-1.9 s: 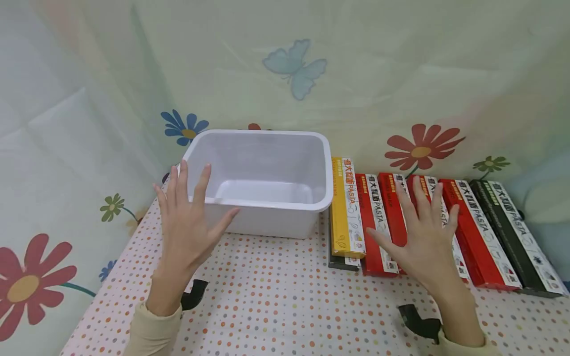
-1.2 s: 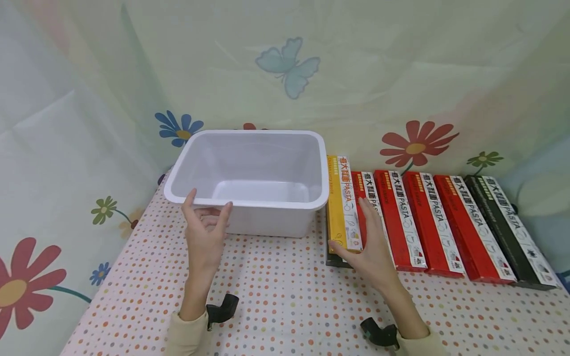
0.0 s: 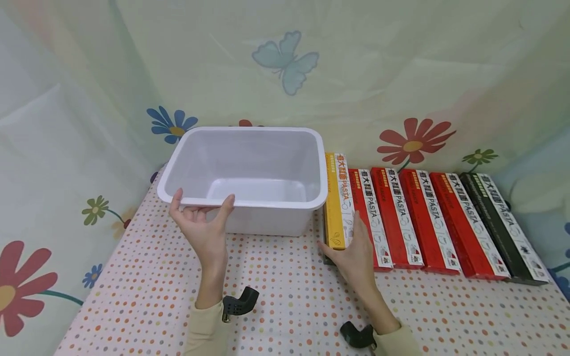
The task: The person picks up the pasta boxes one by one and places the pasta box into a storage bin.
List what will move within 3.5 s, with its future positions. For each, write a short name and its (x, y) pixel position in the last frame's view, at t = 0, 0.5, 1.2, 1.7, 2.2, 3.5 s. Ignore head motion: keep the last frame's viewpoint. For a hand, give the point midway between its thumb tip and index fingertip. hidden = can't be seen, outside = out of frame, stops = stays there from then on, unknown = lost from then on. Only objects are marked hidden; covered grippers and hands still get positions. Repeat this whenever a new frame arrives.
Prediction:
yellow pasta box: (339, 200) (341, 201) (362, 214) (366, 168) (301, 170) (246, 189)
right hand: (352, 227) (359, 228) (388, 245) (411, 206) (345, 183) (282, 186)

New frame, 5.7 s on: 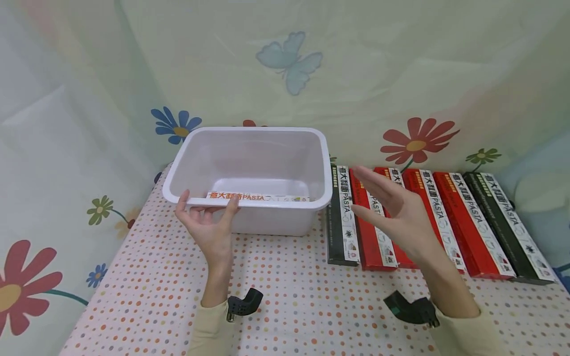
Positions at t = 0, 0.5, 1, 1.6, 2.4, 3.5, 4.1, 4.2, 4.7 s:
black pasta box: (342, 214) (342, 214) (343, 213) (340, 213) (338, 212) (392, 198) (290, 182) (281, 180) (267, 172)
right hand: (368, 187) (363, 234) (355, 237) (350, 240) (353, 241) (434, 235) (336, 185) (323, 182) (295, 166)

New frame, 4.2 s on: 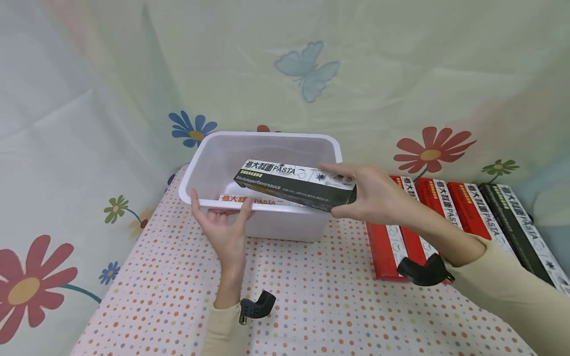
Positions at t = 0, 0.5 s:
black pasta box: (295, 185) (280, 177)
right hand: (337, 188) (308, 171)

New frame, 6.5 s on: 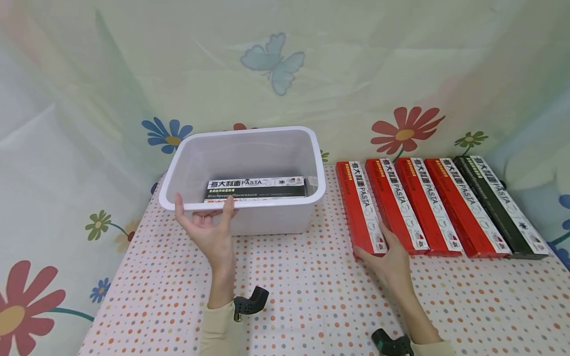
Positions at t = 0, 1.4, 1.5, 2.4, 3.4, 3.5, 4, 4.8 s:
red pasta box: (361, 207) (363, 210) (371, 207) (287, 157) (248, 185) (248, 185) (250, 188) (253, 196)
right hand: (382, 235) (393, 238) (402, 236) (335, 167) (283, 182) (284, 183) (286, 185) (291, 172)

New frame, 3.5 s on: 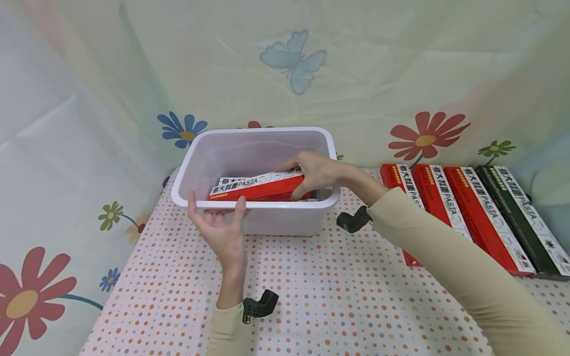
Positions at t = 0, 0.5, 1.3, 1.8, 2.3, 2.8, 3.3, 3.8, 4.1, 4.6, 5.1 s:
red pasta box: (259, 186) (261, 188) (264, 197) stops
red pasta box: (401, 184) (401, 184) (401, 184) (401, 184) (401, 184) (401, 184) (410, 213) (408, 210) (406, 209) (404, 210) (400, 218)
right hand: (296, 184) (298, 187) (304, 174) (396, 187) (447, 221) (443, 231) (430, 239) (429, 239) (426, 238) (431, 239) (434, 241)

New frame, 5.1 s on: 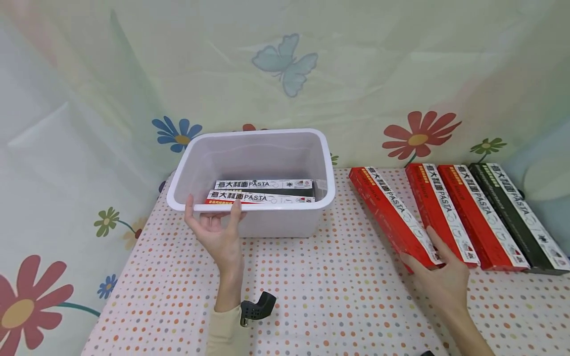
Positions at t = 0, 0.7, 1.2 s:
red pasta box: (395, 217) (360, 168) (294, 159)
right hand: (428, 238) (414, 191) (341, 160)

